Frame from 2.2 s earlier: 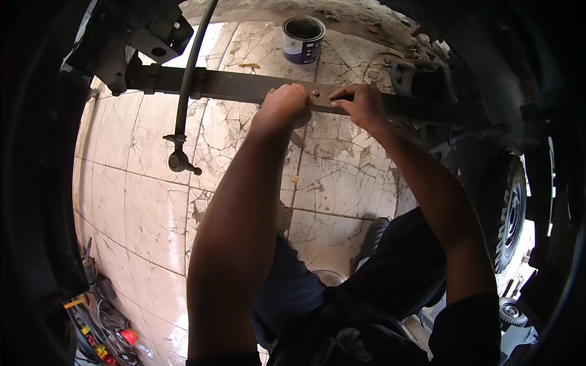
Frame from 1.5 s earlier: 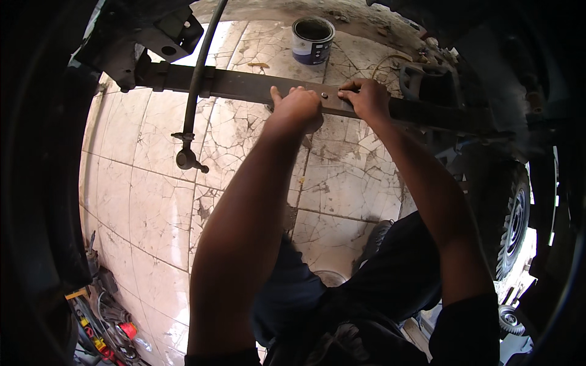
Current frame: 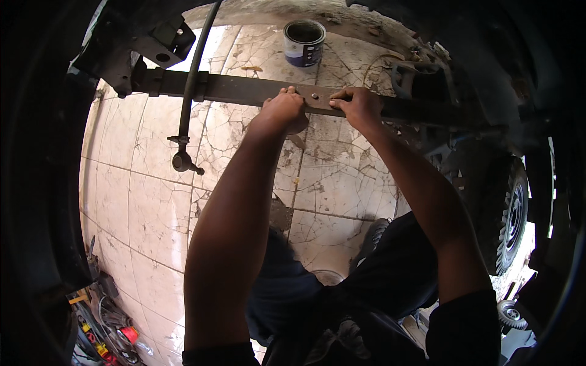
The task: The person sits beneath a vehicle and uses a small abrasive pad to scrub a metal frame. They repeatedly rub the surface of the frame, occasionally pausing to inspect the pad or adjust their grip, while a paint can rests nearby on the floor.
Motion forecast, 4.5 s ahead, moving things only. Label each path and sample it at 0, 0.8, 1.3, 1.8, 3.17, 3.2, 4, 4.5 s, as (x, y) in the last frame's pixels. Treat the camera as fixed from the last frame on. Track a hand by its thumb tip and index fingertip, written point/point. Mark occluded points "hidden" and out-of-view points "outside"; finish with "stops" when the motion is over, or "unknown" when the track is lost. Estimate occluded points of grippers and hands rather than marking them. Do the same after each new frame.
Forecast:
small dark abrasive pad: (342, 99) (339, 90) (336, 85) (340, 88) (341, 97) stops
left hand: (300, 122)/(304, 102) (302, 122)/(306, 101) (299, 121)/(301, 103) (301, 123)/(301, 105) (303, 109)/(296, 79) (303, 110)/(296, 80) (303, 107)/(298, 75) unknown
right hand: (331, 101)/(335, 98) (327, 89)/(331, 86) (328, 88)/(331, 84) (330, 87)/(334, 86) (331, 98)/(333, 94) (331, 98)/(332, 93) (334, 102)/(335, 98) (334, 100)/(338, 96)

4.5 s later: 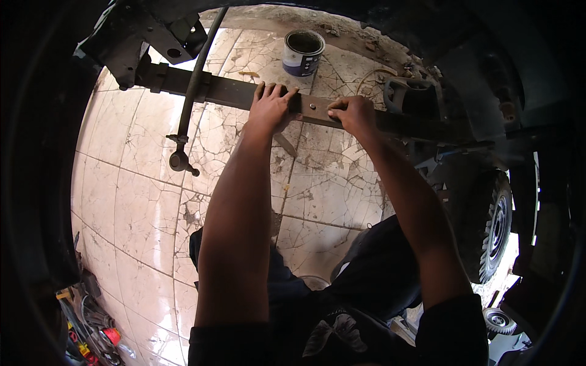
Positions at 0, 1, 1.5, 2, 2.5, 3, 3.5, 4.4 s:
small dark abrasive pad: (338, 110) (329, 99) (335, 107) (340, 116) (342, 115) (341, 109) (340, 113) (341, 99)
right hand: (329, 111)/(333, 107) (320, 102)/(323, 100) (326, 108)/(328, 105) (330, 117)/(334, 113) (332, 117)/(336, 114) (331, 110)/(335, 107) (331, 111)/(334, 108) (331, 101)/(336, 99)

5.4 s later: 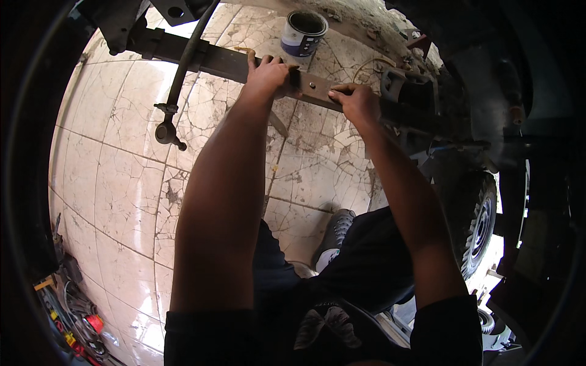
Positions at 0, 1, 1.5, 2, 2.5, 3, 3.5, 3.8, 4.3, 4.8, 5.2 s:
small dark abrasive pad: (341, 92) (341, 104) (352, 122) (378, 174) (366, 160) (366, 190) (359, 185) (359, 187) (351, 167) (356, 158) (374, 127)
left hand: (296, 96)/(293, 66) (298, 93)/(297, 59) (392, 139)/(381, 93) (369, 184)/(376, 153) (368, 165)/(364, 136) (361, 191)/(363, 161) (352, 194)/(352, 178) (348, 190)/(353, 180) (341, 175)/(347, 153) (346, 161)/(348, 146) (370, 129)/(372, 118)
right hand: (330, 93)/(335, 91) (334, 106)/(338, 104) (441, 164)/(436, 142) (387, 196)/(369, 162) (368, 174)/(363, 148) (381, 195)/(388, 158) (366, 197)/(369, 175) (362, 195)/(365, 176) (362, 167)/(355, 162) (367, 155)/(355, 146) (395, 128)/(370, 122)

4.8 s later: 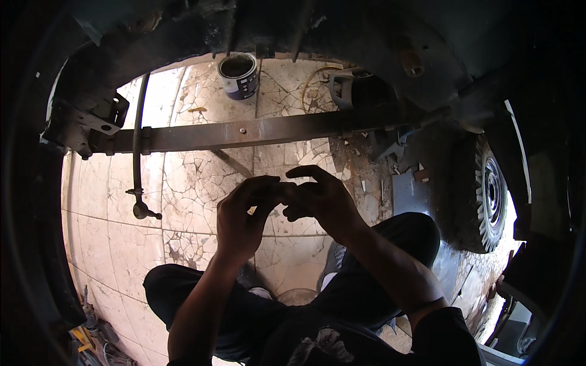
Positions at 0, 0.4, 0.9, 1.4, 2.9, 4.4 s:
small dark abrasive pad: (285, 191) (293, 156) (311, 172) (259, 200) (198, 173) hidden
steering rod with ball joint: (137, 146) (137, 146) (137, 146) (137, 146) (99, 167) (99, 166)
left hand: (274, 198)/(273, 183) (288, 160)/(288, 149) (301, 185)/(305, 179) (247, 204)/(251, 195) (103, 179)/(93, 188) (305, 180)/(301, 149)
right hand: (289, 187)/(285, 179) (310, 150)/(294, 150) (314, 175)/(311, 178) (270, 201)/(265, 193) (201, 173)/(207, 168) (376, 130)/(385, 110)

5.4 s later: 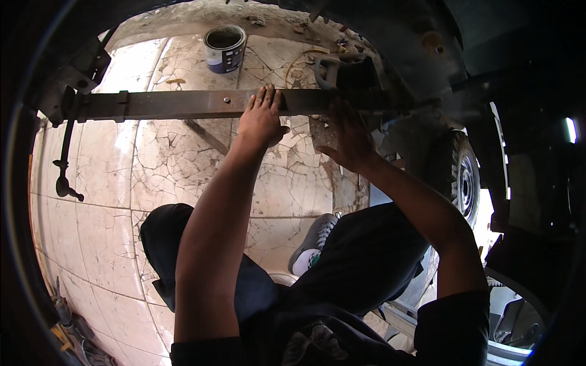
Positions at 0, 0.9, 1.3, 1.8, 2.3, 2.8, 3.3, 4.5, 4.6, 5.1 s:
left hand: (287, 128)/(275, 89) (275, 125)/(267, 87) (277, 127)/(267, 87) unknown

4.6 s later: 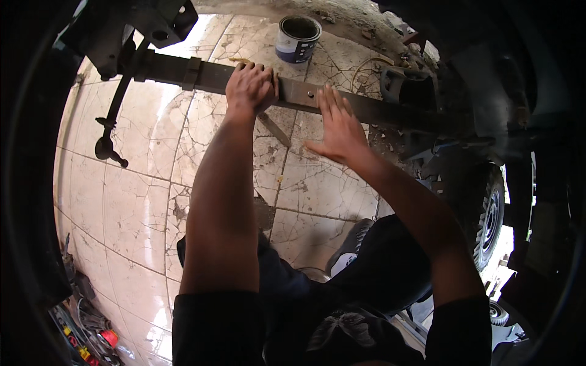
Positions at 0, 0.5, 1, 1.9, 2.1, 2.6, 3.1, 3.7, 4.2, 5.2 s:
right hand: (306, 138)/(326, 90) (304, 118)/(325, 71) (309, 125)/(327, 75) (310, 137)/(322, 87) (311, 127)/(323, 77) (306, 129)/(322, 80) (304, 139)/(320, 89) (296, 126)/(324, 81) (298, 133)/(321, 85) (297, 133)/(322, 85)

